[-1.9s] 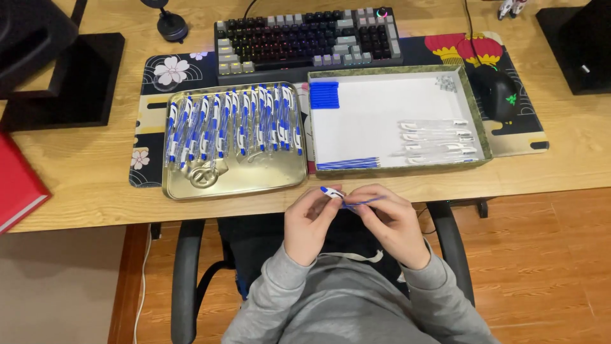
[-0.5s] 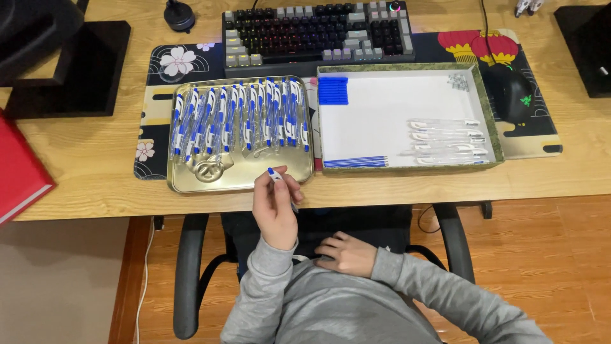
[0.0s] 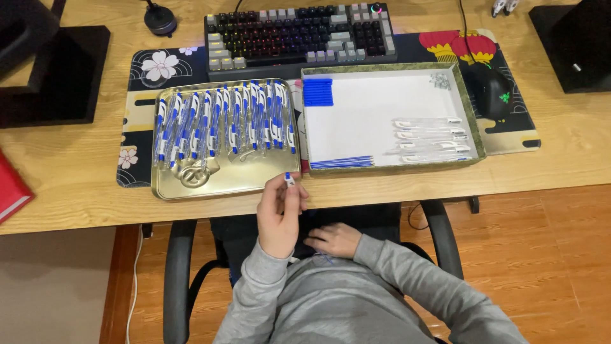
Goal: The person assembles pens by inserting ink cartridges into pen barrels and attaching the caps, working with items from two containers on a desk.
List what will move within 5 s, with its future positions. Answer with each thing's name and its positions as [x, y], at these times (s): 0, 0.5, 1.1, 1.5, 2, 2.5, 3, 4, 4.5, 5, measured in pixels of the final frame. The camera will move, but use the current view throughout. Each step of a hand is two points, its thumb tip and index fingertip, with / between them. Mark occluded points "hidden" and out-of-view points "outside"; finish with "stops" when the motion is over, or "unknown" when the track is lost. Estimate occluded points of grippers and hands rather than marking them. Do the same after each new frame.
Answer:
blue ink refill: hidden [333, 231] [332, 210] [381, 207] [375, 220] [377, 208] [390, 209] [458, 98] [331, 67] [321, 77]
clear pen barrel with white clip: [290, 183] [313, 199] [306, 198] [324, 209] [328, 204] [332, 204] [339, 213] [350, 205] [336, 202] [337, 203]
blue pen plunger: hidden hidden hidden hidden hidden hidden hidden [408, 99] [355, 88] [317, 80]
left hand: [295, 188]/[300, 176] [326, 201]/[326, 188] [315, 198]/[320, 196] [341, 207]/[346, 205] [329, 201]/[334, 182] [343, 208]/[341, 189] [350, 217]/[348, 205] [351, 212]/[353, 196] [340, 200]/[342, 184] [340, 199]/[341, 183]
right hand: [312, 244]/[309, 237] [317, 244]/[310, 242] [344, 217]/[337, 216] [358, 210]/[353, 206] [344, 210]/[340, 209] [353, 201]/[344, 203] [369, 210]/[352, 211] [418, 106]/[418, 95] [333, 77]/[339, 80] [326, 83]/[334, 87]

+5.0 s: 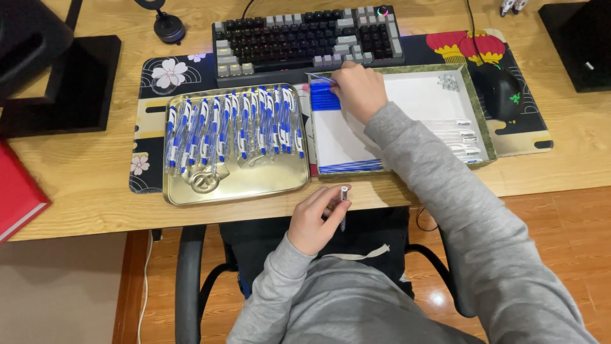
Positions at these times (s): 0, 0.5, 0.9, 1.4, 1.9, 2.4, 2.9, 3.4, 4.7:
blue ink refill: [327, 80] [324, 81] [342, 90] [379, 207] [416, 141] [403, 149] [434, 131] [528, 66] [444, 71]
clear pen barrel with white clip: [344, 206] [339, 204] [341, 209] [339, 195] [383, 146] [391, 138] [424, 117] [516, 59] [447, 66]
blue ink refill: hidden hidden hidden hidden [351, 189] [351, 171] [361, 165] [355, 155] [355, 155]
small metal spring: hidden hidden hidden hidden hidden [368, 149] [398, 135] [477, 76] hidden
left hand: [347, 203]/[348, 187] [341, 199]/[346, 180] [338, 203]/[339, 186] [313, 189]/[318, 178] [342, 203]/[351, 196] [332, 196]/[339, 186] [334, 188]/[337, 177] [324, 158]/[328, 155] [360, 175]/[352, 151]
right hand: [332, 86]/[340, 90] [331, 87]/[339, 90] [337, 102]/[337, 105] [370, 207]/[355, 183] [398, 141]/[396, 133] [373, 153]/[369, 145] [404, 133]/[401, 126] [485, 70]/[483, 73] [452, 77]/[462, 82]

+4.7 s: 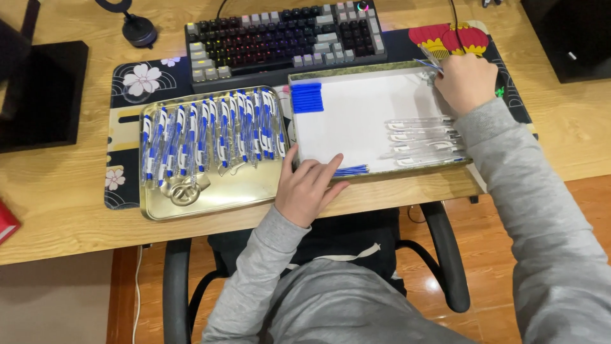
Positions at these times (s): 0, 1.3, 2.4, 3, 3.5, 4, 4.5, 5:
blue ink refill: [430, 65] [429, 107] [481, 65] [475, 70] [473, 70] [475, 67] [482, 67] [483, 65]
clear pen barrel with white clip: [432, 60] [422, 128] [426, 132] stops
black computer mouse: [483, 91] [483, 91] [492, 82] [490, 85] [492, 83] [494, 82] [500, 82] [499, 82]
left hand: [347, 180]/[337, 156] [337, 172]/[334, 165] stops
right hand: [437, 71]/[448, 75] [429, 130]/[427, 129] [478, 71]/[479, 57] [472, 73]/[471, 59] [470, 73]/[470, 57] [473, 72]/[476, 57] [479, 70]/[478, 58] [479, 70]/[478, 57]

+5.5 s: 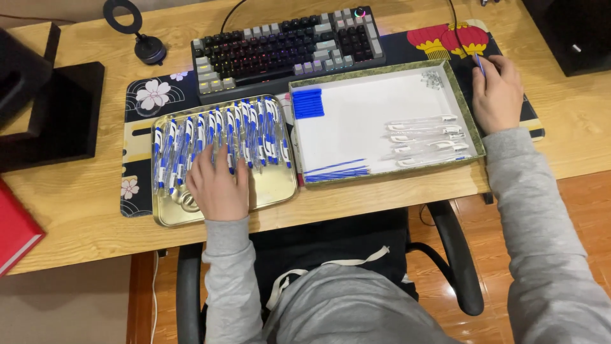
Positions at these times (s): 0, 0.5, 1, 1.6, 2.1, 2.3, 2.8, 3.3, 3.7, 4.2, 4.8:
blue ink refill: [480, 67] [479, 64] [477, 64] [533, 57] [408, 202] [390, 218] [379, 235] [372, 231] [375, 209] [370, 203] [383, 147]
clear pen barrel with white clip: [221, 132] [221, 132] [217, 138] [193, 169] [326, 199] [332, 203] [332, 217] [321, 217] [330, 227] [342, 217] [339, 224]
black computer mouse: [494, 81] [491, 79] [490, 78] [477, 86] stops
left hand: [241, 160]/[226, 147] [223, 161]/[221, 151] [223, 162]/[214, 146] [206, 202]/[198, 180] [329, 212]/[330, 188] [331, 214]/[333, 195] [335, 219]/[330, 202] [337, 221]/[329, 211] [345, 228]/[336, 214] [350, 221]/[342, 210] [346, 223]/[346, 211]
right hand: [476, 70]/[476, 57] [476, 70]/[475, 57] [475, 69]/[474, 56] [548, 61]/[538, 42] [381, 192]/[367, 194] [360, 203]/[347, 204] [346, 223]/[339, 221] [343, 219]/[338, 217] [352, 213]/[344, 221] [347, 213]/[339, 201] [349, 137]/[346, 128]

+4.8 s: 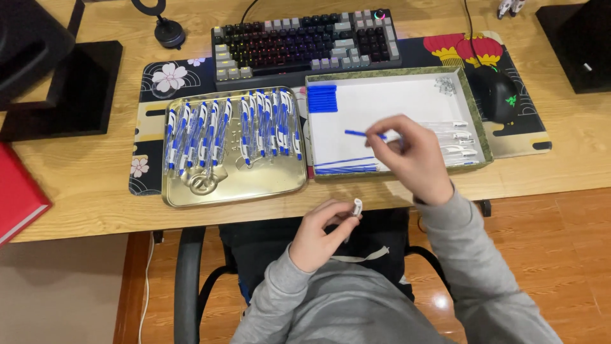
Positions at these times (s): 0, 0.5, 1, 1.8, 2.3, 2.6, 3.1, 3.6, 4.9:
blue ink refill: [401, 143] [324, 123] [324, 121] [341, 156] [363, 148] [460, 60] [478, 90] [493, 100] [494, 99]
clear pen barrel with white clip: [354, 213] [344, 209] [342, 209] [326, 203] [316, 184] [321, 191] stops
blue pen plunger: [361, 134] [322, 110] stops
left hand: [356, 216]/[358, 205] [344, 208]/[348, 197] [344, 207]/[346, 194] [317, 199]/[317, 184] [290, 187]/[289, 179] [298, 190]/[297, 184] [303, 191]/[302, 184] stops
right hand: [367, 131]/[366, 121] [334, 124]/[334, 118] [340, 121]/[332, 118] [341, 162]/[333, 159] [362, 141]/[352, 137] [471, 64]/[472, 59] [481, 93]/[488, 66] [486, 97]/[498, 71] [487, 98]/[497, 75]

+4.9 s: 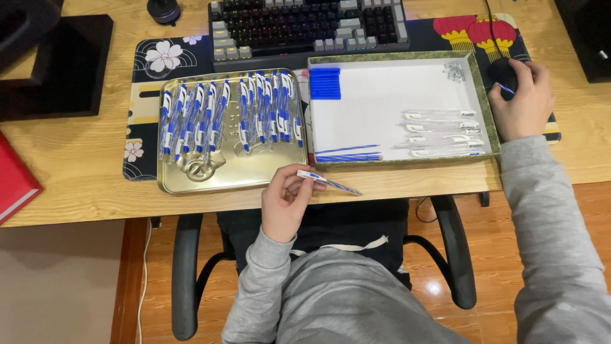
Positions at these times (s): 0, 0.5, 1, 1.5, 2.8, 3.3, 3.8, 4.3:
blue ink refill: [505, 89] [505, 88] [506, 88] [507, 88] [405, 196] [401, 155] [483, 122] [454, 127]
clear pen barrel with white clip: [328, 183] [329, 182] [329, 183] [329, 181] [353, 181] [363, 154] [479, 87] [430, 112]
blue ink refill: hidden hidden hidden hidden hidden hidden [353, 147] [373, 142]
small metal spring: hidden hidden hidden hidden hidden hidden [370, 127] [397, 126]
black computer mouse: [507, 82] [508, 82] [509, 82] [509, 80] [519, 88] stops
left hand: [311, 179]/[309, 171] [312, 179]/[310, 171] [312, 179]/[310, 171] [312, 179]/[310, 170] [325, 178]/[327, 168] [340, 183]/[348, 169] [332, 177]/[339, 166] [344, 164]/[349, 153]
right hand: [497, 88]/[510, 63] [498, 88]/[511, 63] [498, 87]/[511, 63] [499, 86]/[512, 62] [380, 186]/[372, 178] [355, 153]/[355, 150] [449, 92]/[429, 96] [409, 117]/[404, 115]

